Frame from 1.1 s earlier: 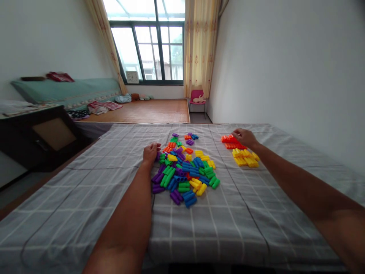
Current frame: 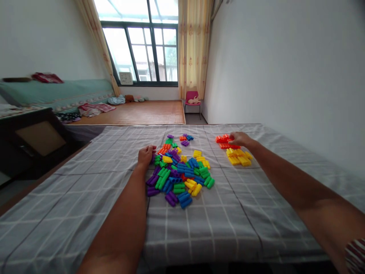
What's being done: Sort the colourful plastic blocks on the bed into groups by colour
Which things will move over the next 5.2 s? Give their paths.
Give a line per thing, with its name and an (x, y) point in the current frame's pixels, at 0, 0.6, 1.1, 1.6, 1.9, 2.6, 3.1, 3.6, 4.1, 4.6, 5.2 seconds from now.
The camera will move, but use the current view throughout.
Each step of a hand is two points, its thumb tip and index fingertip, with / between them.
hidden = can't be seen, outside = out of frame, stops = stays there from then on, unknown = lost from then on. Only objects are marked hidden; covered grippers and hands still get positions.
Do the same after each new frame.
orange block: (182, 139) (182, 139) (181, 140) (206, 132) (219, 140) (213, 140) (219, 140) stops
purple block: (185, 135) (185, 135) (196, 136) (208, 136) (208, 143) (207, 157) stops
orange block: (163, 151) (163, 151) (163, 151) (163, 151) (163, 151) (163, 151) (163, 151) (163, 151) (163, 151) (163, 149) (204, 150)
right hand: (229, 143)/(230, 141) (206, 139)/(206, 139) (181, 142)/(179, 139) (205, 135)/(204, 133) (221, 142)/(221, 140) (211, 141)/(210, 139) (220, 141)/(218, 136) (223, 145)/(221, 143) (169, 149)/(163, 149) (167, 149)/(158, 149) (202, 145)/(197, 143)

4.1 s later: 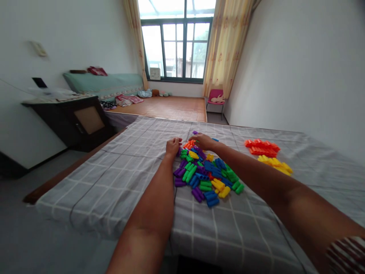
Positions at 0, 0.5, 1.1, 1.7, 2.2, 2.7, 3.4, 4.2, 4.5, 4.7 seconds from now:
orange block: (189, 145) (190, 143) (231, 151) stops
orange block: hidden hidden hidden (210, 173) (212, 171) (279, 138) (273, 143) (280, 146) stops
left hand: (178, 137)/(182, 140) (178, 137)/(182, 140) (178, 137)/(181, 140) (178, 138)/(182, 141) (180, 138)/(182, 142) (181, 139)/(182, 142) (182, 139)/(182, 142) (199, 135)/(198, 138) (211, 184)/(211, 173) (210, 173)/(209, 163)
right hand: (195, 144)/(189, 143) (194, 144)/(185, 142) (230, 146)/(225, 142) (211, 155)/(207, 151) (215, 178)/(212, 169) (276, 141)/(276, 135) (278, 145)/(272, 138) (249, 178)/(241, 174) (251, 177)/(243, 176) (251, 177)/(244, 176)

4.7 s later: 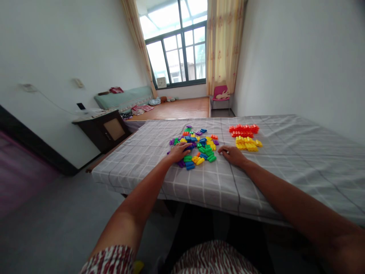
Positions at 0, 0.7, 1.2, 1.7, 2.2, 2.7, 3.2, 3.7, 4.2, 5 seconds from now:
green block: hidden hidden hidden hidden hidden hidden (199, 148) (274, 124) (272, 133) (267, 134)
left hand: (190, 151)/(192, 145) (182, 136)/(182, 134) (182, 134)/(185, 135) (176, 135)/(177, 138) (175, 136)/(177, 139) (177, 137)/(179, 140) (178, 137)/(178, 140) (178, 136)/(178, 139) (179, 136)/(178, 139) (176, 136)/(176, 139)
right hand: (223, 152)/(218, 153) (226, 152)/(221, 153) (225, 152)/(221, 154) (214, 160)/(211, 151) (200, 146)/(195, 143) (200, 148)/(196, 146) (195, 151)/(194, 146) (270, 128)/(278, 124) (274, 137)/(275, 133) (282, 127)/(280, 121)

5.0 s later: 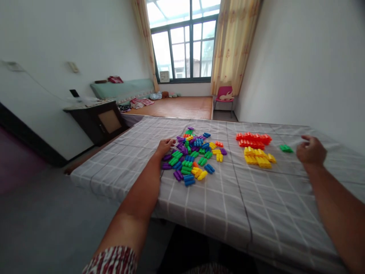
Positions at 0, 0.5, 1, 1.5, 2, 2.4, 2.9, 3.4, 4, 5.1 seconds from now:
green block: hidden hidden hidden hidden hidden (186, 170) (190, 158) (250, 137) (253, 137) (282, 153)
right hand: (302, 143)/(299, 135) (196, 144)/(187, 140) (187, 149)/(178, 147) (180, 160)/(175, 155) (186, 167)/(181, 160) (191, 156)/(186, 154) (188, 164)/(184, 156) (264, 129)/(266, 124) (255, 137)/(255, 135) (284, 160)/(278, 152)

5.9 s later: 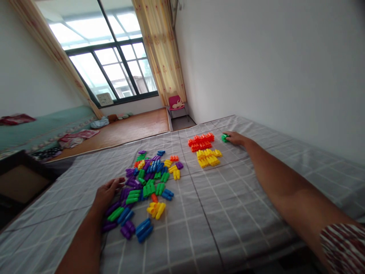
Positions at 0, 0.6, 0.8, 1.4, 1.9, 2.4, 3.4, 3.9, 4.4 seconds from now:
green block: (149, 188) (149, 188) (149, 188) (149, 188) (151, 190) (212, 133) (230, 142) (228, 141) (227, 145)
right hand: (227, 139)/(222, 135) (229, 141)/(224, 136) (231, 136)/(227, 129) (221, 126)/(217, 122) (146, 202)/(141, 192) (206, 139)/(208, 132) (226, 147)/(230, 133) (224, 144)/(230, 133) (230, 126)/(230, 121)

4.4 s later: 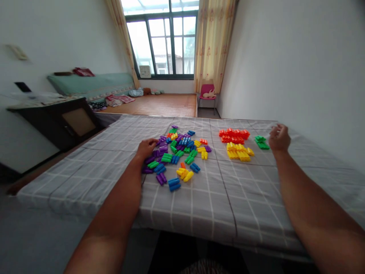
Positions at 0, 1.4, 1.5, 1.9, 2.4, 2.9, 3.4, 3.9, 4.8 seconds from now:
green block: (173, 149) (252, 117) (269, 119) (268, 141) (266, 140) (264, 139) (265, 138) (264, 139) (261, 145)
right hand: (274, 128)/(276, 123) (249, 123)/(253, 120) (264, 123)/(271, 121) (266, 141)/(269, 139) unknown

